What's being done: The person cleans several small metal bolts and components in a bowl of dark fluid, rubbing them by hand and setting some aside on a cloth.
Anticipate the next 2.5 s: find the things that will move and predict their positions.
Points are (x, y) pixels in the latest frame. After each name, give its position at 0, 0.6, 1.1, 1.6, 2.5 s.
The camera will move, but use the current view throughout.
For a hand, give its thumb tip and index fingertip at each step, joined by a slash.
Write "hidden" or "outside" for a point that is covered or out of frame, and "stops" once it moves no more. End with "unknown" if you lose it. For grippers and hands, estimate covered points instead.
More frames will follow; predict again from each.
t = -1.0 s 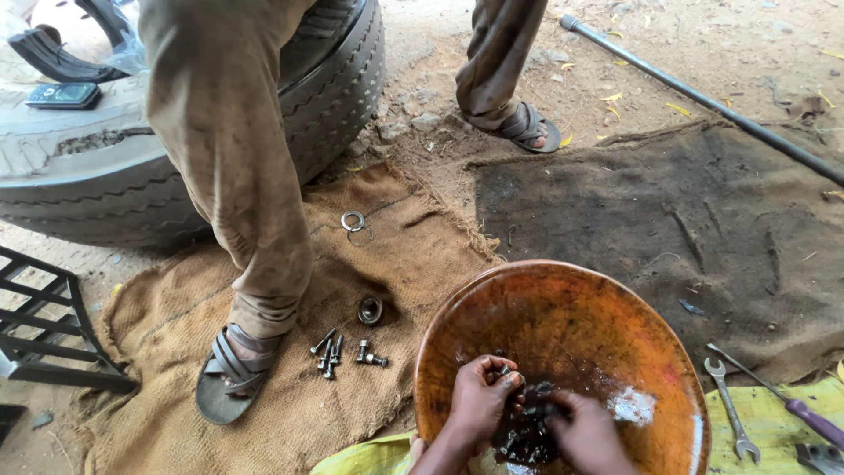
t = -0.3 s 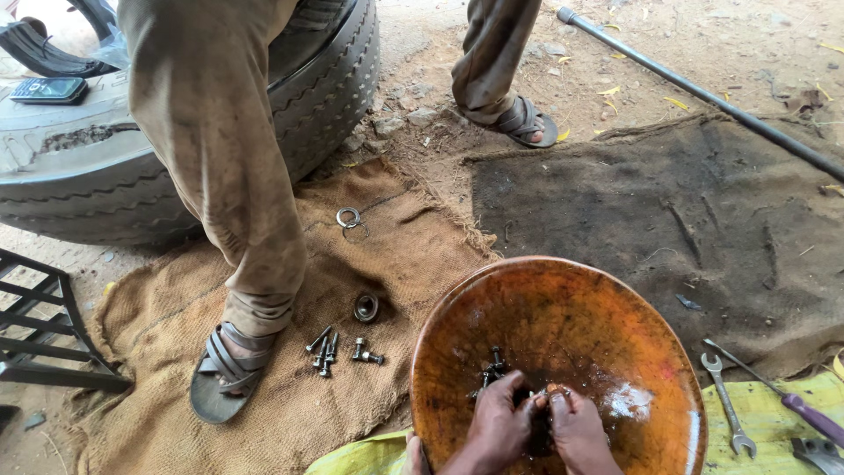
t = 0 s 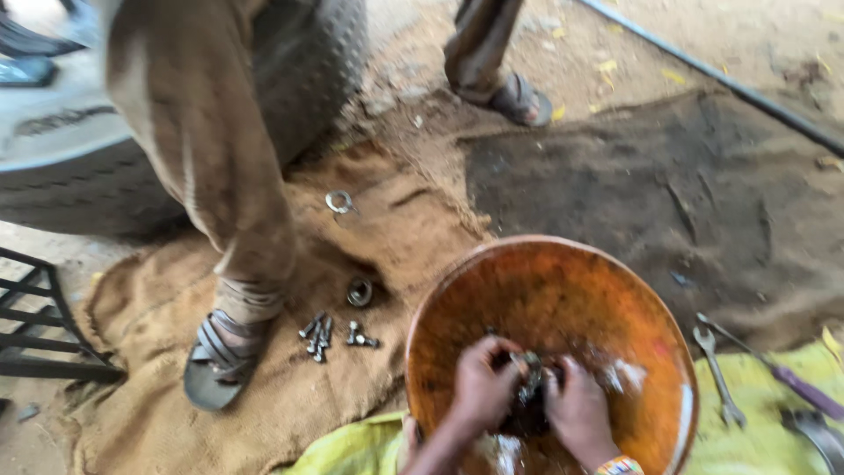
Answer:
handful of small metal bolts and nuts: (525, 360) (538, 373) (541, 381) (511, 355) (531, 373)
left hand: (527, 368)/(524, 360) (524, 370)/(524, 366) (534, 392)/(541, 385) (511, 359)/(511, 341) (520, 373)/(526, 361)
right hand: (550, 372)/(558, 355) (534, 383)/(530, 369) (555, 376)/(544, 381) (526, 398)/(513, 387) (560, 383)/(561, 371)

